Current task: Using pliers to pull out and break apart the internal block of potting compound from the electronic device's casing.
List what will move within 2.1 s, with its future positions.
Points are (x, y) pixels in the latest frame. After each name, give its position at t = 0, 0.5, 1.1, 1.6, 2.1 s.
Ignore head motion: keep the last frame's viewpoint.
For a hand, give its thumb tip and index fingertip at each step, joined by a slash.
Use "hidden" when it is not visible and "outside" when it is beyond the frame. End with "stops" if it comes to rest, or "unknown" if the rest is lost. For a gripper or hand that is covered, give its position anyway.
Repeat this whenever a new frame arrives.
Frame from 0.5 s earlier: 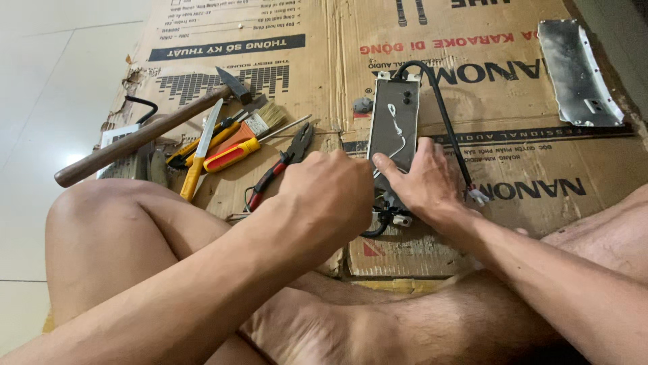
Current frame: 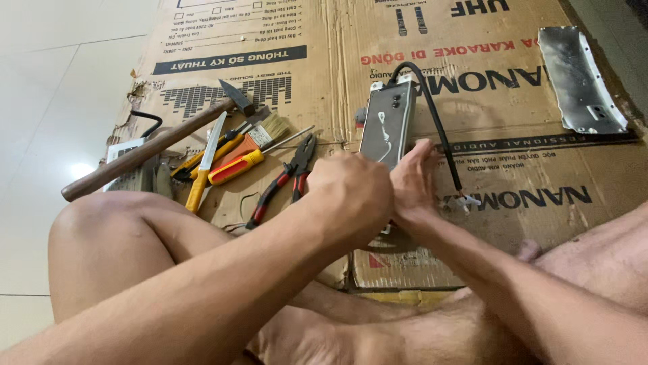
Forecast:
left hand: (376, 183)/(359, 196) (329, 204)/(339, 214) (338, 219)/(338, 220) (357, 203)/(358, 209) (324, 202)/(331, 202)
right hand: (373, 174)/(408, 151) (364, 151)/(403, 153) (375, 147)/(413, 147) (377, 147)/(411, 149) (370, 150)/(409, 150)

